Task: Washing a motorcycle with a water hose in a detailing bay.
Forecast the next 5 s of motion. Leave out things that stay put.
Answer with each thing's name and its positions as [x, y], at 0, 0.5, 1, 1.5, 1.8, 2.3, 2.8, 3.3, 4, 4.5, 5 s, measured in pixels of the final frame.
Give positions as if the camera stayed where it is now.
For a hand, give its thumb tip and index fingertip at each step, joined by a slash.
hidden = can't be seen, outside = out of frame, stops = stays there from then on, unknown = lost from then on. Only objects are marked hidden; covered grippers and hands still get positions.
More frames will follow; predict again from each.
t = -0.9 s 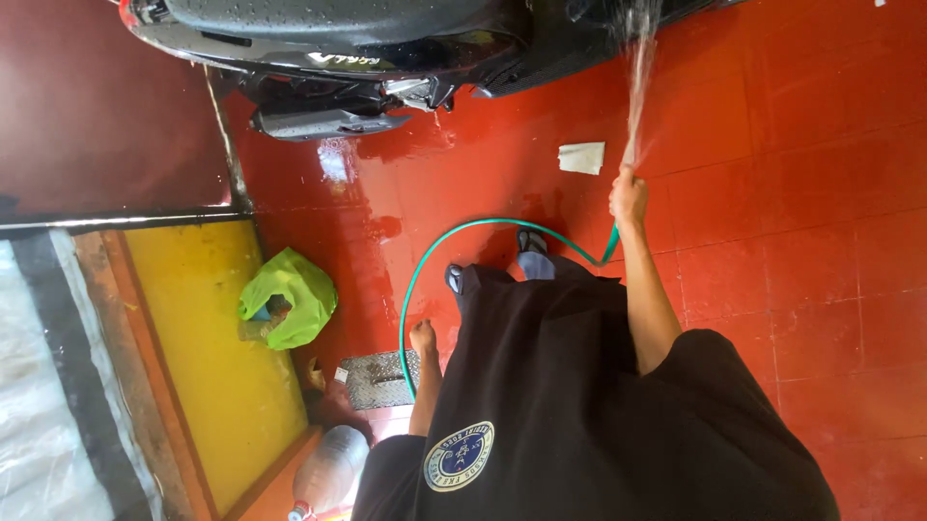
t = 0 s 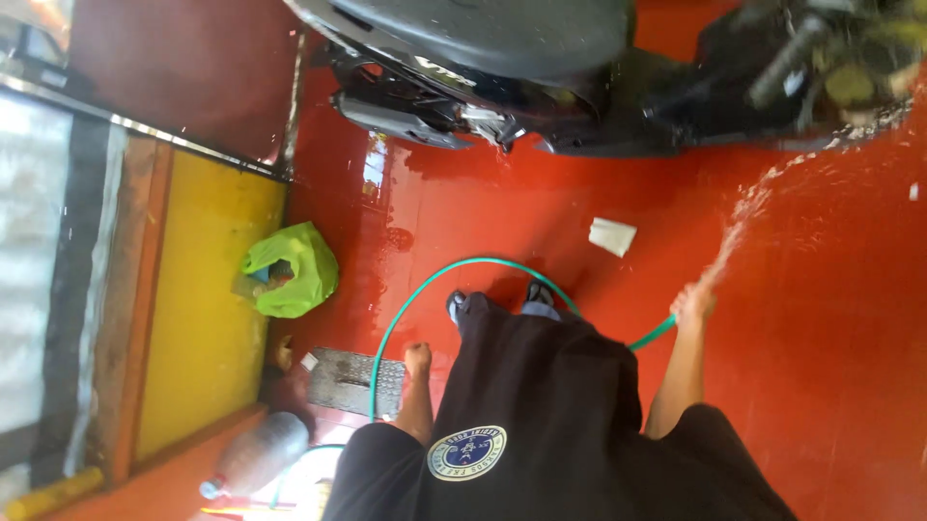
green water hose: [500, 262] [483, 269] [478, 262] [481, 267] [478, 266] [548, 275] [545, 273] [548, 270] [554, 267] [508, 275] [494, 295]
left hand: [427, 338]/[427, 340] [416, 331]/[415, 333] [416, 333]/[416, 334] [415, 325]/[415, 324] [412, 327]/[414, 326] [428, 320]/[428, 319] [438, 299]/[433, 298] [434, 304]/[430, 306] [439, 312]/[435, 313] [475, 299]/[466, 288] [503, 310]/[499, 304]
right hand: [718, 267]/[694, 291] [703, 259]/[682, 277] [676, 242]/[659, 269] [711, 254]/[684, 277] [729, 255]/[698, 276] [744, 271]/[713, 291] [733, 286]/[696, 304] [721, 318]/[697, 323] [722, 311]/[695, 316] [631, 247]/[625, 273] [601, 156]/[584, 192]

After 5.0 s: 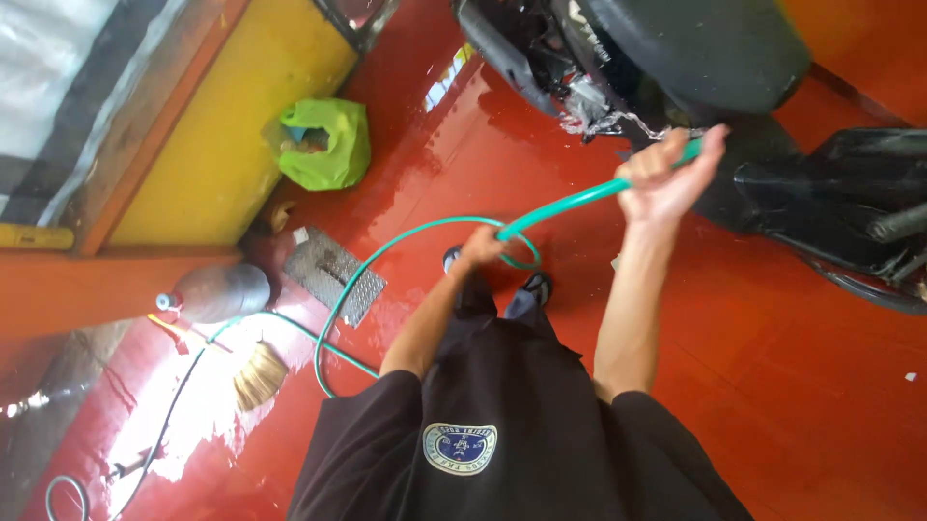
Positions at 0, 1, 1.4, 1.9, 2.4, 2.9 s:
green water hose: [510, 232] [395, 299] [401, 346] [357, 320] stops
left hand: [511, 248]/[510, 241] [313, 233]/[314, 251] [318, 294]/[325, 304] [245, 347]/[242, 345] [354, 316]/[357, 318] [351, 282]/[353, 279]

